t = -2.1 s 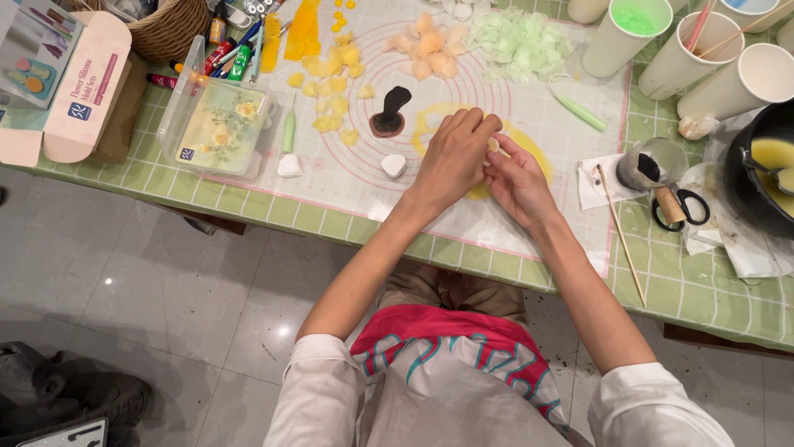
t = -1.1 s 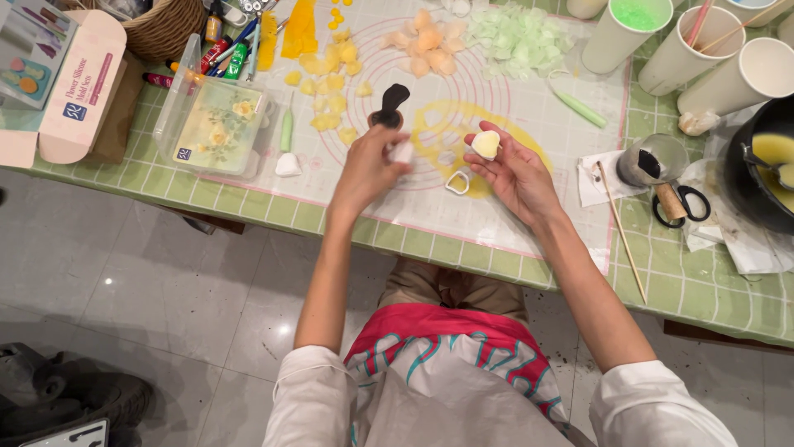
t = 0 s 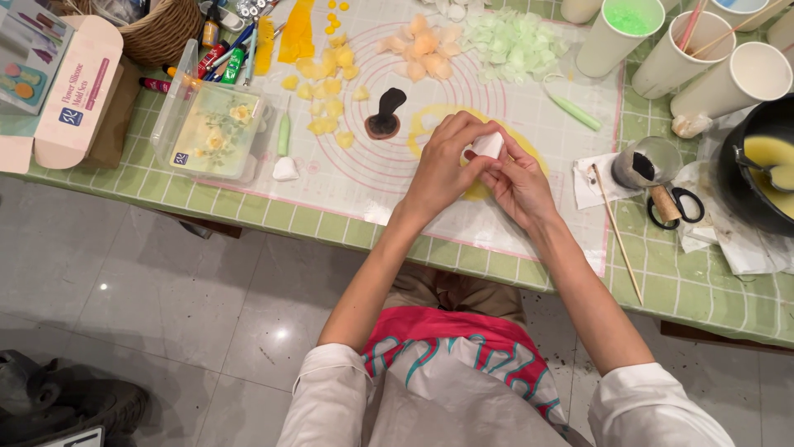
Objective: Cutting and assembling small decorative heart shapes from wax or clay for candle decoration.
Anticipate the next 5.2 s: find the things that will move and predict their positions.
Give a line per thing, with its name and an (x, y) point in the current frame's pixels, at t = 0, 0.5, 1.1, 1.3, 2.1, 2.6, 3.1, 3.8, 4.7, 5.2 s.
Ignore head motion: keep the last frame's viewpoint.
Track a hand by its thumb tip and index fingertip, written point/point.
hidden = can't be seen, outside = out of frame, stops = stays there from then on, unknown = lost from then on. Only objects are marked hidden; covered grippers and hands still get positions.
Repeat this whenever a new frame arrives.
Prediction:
white silicone mold top half: (489, 145) (493, 148) (503, 145) (503, 147) (481, 143) (425, 150) (399, 163) stops
white silicone mold bottom half: hidden hidden hidden hidden (491, 145) (483, 150) (488, 156) (508, 161) (516, 167) (507, 164)
thin yellow wax petal: hidden hidden hidden hidden hidden (476, 152) (480, 151) (448, 141) (481, 143) (464, 139)
left hand: (491, 163)/(494, 129) (489, 170)/(501, 132) (504, 148)/(508, 130) (500, 147)/(511, 131) (483, 138)/(484, 123) (421, 142)/(423, 136) (476, 156)/(476, 139) (455, 138)/(448, 120) (476, 139)/(471, 142) (460, 134)/(456, 133)
right hand: (495, 158)/(491, 125) (503, 147)/(482, 142) (507, 154)/(499, 135) (504, 159)/(504, 137) (506, 147)/(481, 126) (489, 158)/(475, 130) (490, 160)/(479, 147) (489, 164)/(490, 164) (486, 156)/(496, 146) (476, 160)/(489, 133)

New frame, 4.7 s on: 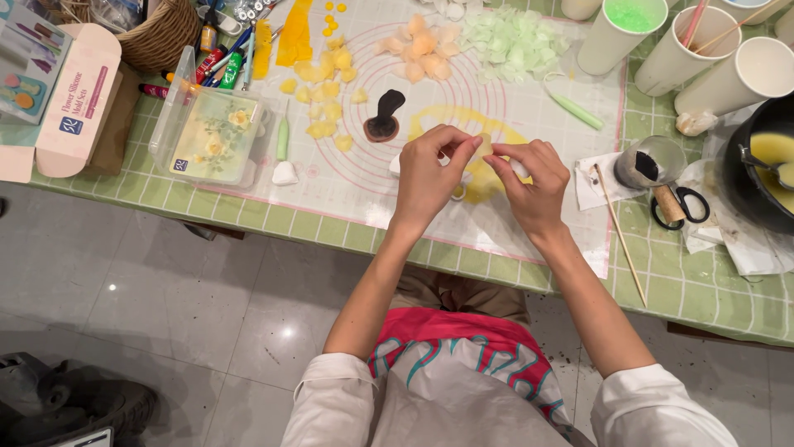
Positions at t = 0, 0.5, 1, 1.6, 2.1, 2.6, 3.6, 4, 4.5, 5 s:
white silicone mold bottom half: (519, 168) (510, 165) (556, 148) (590, 147) (539, 179) hidden hidden (542, 185) (538, 190) (537, 190)
thin yellow wax petal: (483, 144) (466, 141) hidden hidden hidden hidden hidden hidden hidden hidden
white petal-shaped outline cutter: (457, 191) (457, 191) (457, 191) (461, 184) (491, 176) (489, 179) (489, 175) (495, 178) stops
left hand: (477, 140)/(473, 143) (461, 135)/(457, 134) (346, 112)/(336, 107) (451, 198)/(466, 176) (494, 196)/(488, 168) (488, 186)/(486, 171) (490, 180)/(479, 180) (488, 189)/(494, 170) (490, 195)/(499, 177) (485, 186)/(489, 180)
right hand: (488, 157)/(498, 147) (478, 161)/(491, 133) (531, 131)/(533, 124) (568, 129)/(566, 124) (510, 180)/(507, 168) (503, 187)/(501, 179) (498, 181)/(504, 186) (512, 190)/(517, 168) (508, 198)/(516, 177) (508, 196)/(516, 176)

